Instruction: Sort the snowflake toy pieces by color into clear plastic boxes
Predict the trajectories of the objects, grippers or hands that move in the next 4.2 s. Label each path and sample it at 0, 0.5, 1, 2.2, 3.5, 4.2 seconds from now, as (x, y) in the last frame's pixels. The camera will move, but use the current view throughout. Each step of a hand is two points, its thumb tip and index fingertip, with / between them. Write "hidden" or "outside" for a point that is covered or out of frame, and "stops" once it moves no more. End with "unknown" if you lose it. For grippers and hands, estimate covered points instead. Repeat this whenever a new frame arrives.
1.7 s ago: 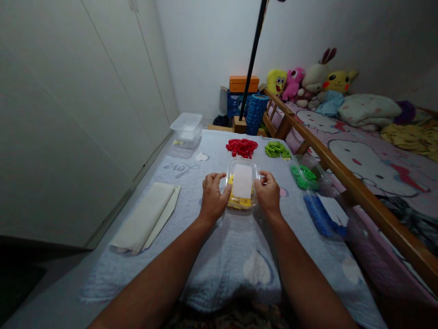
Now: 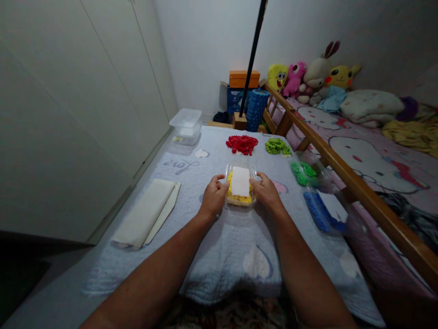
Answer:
clear hinged box of yellow pieces: (240, 186) (240, 186) (239, 185) (236, 181) (231, 177) (230, 176)
left hand: (229, 182)/(226, 178) (229, 183)/(226, 177) (229, 183)/(226, 177) (224, 180)/(221, 174) (219, 178)/(217, 173) (220, 177)/(217, 172)
right hand: (250, 179)/(251, 174) (249, 179)/(250, 174) (249, 178)/(251, 172) (246, 175)/(248, 175) (241, 180)/(244, 174) (240, 179)/(244, 172)

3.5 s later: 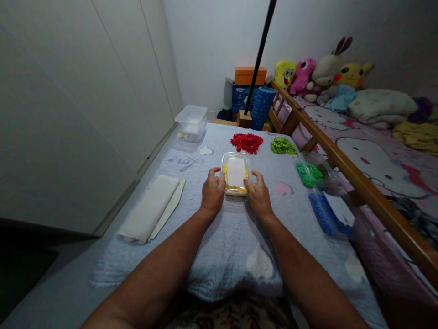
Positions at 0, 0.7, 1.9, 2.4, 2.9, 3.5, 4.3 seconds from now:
clear hinged box of yellow pieces: (235, 175) (235, 175) (226, 166) (223, 164) (220, 162) (223, 162) (223, 162)
left hand: (224, 177)/(222, 171) (224, 176)/(222, 170) (212, 171)/(208, 164) unknown
right hand: (245, 179)/(249, 173) (244, 178)/(249, 171) (239, 182)/(240, 174) (240, 183)/(238, 180) (241, 185)/(237, 182) (269, 154)/(274, 149) (272, 144)/(283, 140)

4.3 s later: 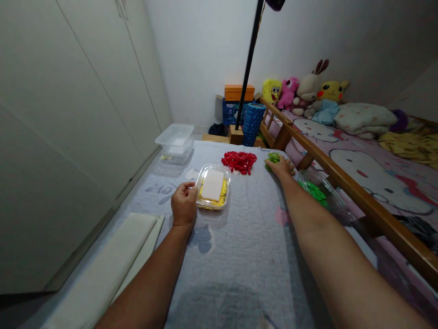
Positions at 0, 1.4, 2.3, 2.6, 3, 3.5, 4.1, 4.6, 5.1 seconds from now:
bunch of lime green snowflake pieces: (276, 162) (256, 212) (256, 212) (256, 212) (256, 212) (256, 212) (256, 212) (246, 224) (246, 226)
small bunch of lime green snowflake pieces: hidden (277, 161) (270, 161) (268, 166) (267, 166) (263, 176) (263, 198) (260, 205) (259, 204)
right hand: (266, 161)/(277, 157) (258, 176)/(260, 170) (267, 165)/(272, 159) (267, 167)/(268, 168) (261, 163)/(267, 158) (258, 177)/(260, 176) (266, 186)/(268, 185) (273, 194)/(268, 190) (276, 195)/(272, 193)

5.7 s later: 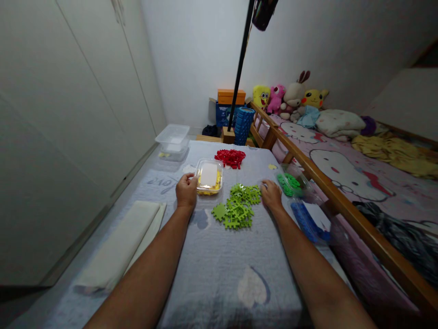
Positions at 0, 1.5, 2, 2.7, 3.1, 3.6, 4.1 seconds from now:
clear hinged box of yellow pieces: (209, 178) (257, 169) (257, 167) (262, 158) (270, 157) (273, 158) (274, 159)
right hand: (263, 185)/(261, 183) (271, 174)/(270, 169) (251, 175)/(252, 172) (261, 163)/(259, 163) (271, 161)/(270, 161) (275, 161)/(275, 161) (278, 163)/(278, 162)

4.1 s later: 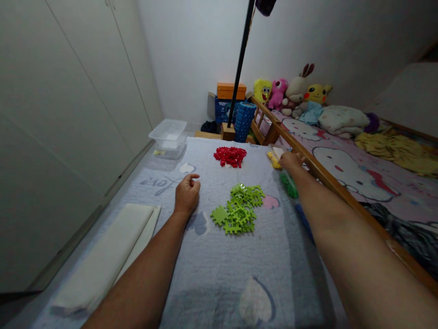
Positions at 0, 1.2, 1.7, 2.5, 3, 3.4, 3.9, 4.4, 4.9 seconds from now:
empty clear plastic box: (169, 135) (169, 135) (169, 135) (169, 135) (169, 134) (171, 140) (187, 174) (192, 193) (196, 192)
clear plastic lid: (168, 129) (168, 129) (168, 129) (168, 129) (168, 129) (170, 133) (187, 164) (191, 187) (195, 185)
left hand: (198, 182)/(200, 178) (200, 182)/(202, 180) (238, 204)/(236, 195) (180, 160)/(179, 149) (179, 159)/(181, 148) (179, 158)/(181, 144) (192, 194)/(197, 179) (211, 214)/(209, 205) (206, 202)/(199, 190)
right hand: (281, 161)/(281, 160) (237, 195)/(234, 193) (241, 194)/(237, 191) (245, 192)/(241, 190) (245, 192)/(240, 191) (244, 192)/(240, 193) (243, 193)/(240, 194) (246, 192)/(243, 191) (241, 197)/(238, 191)

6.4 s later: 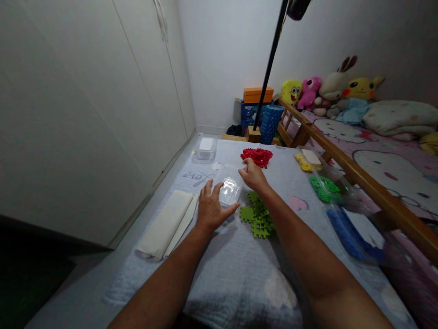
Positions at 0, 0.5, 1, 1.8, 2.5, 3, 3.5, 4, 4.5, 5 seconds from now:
empty clear plastic box: (229, 187) (229, 187) (229, 189) (230, 190) (227, 191) (230, 188) (230, 192) (235, 190) (233, 193) (234, 195)
clear plastic lid: (228, 182) (228, 182) (228, 181) (228, 180) (222, 175) (204, 165) (195, 172) (206, 183) stops
left hand: (235, 203)/(223, 185) (236, 202)/(223, 184) (236, 201)/(222, 184) (239, 202)/(220, 181) (237, 201)/(217, 179) (220, 189)/(197, 174) (210, 187)/(192, 175) (218, 197)/(207, 182) (215, 194)/(210, 184) (220, 190)/(217, 183)
right hand: (241, 170)/(241, 163) (246, 176)/(239, 162) (242, 176)/(242, 163) (242, 189)/(238, 184) (239, 193)/(236, 190) (237, 200)/(235, 193) (235, 205)/(233, 198) (241, 206)/(237, 204) (238, 212)/(235, 213) (264, 200)/(260, 197)

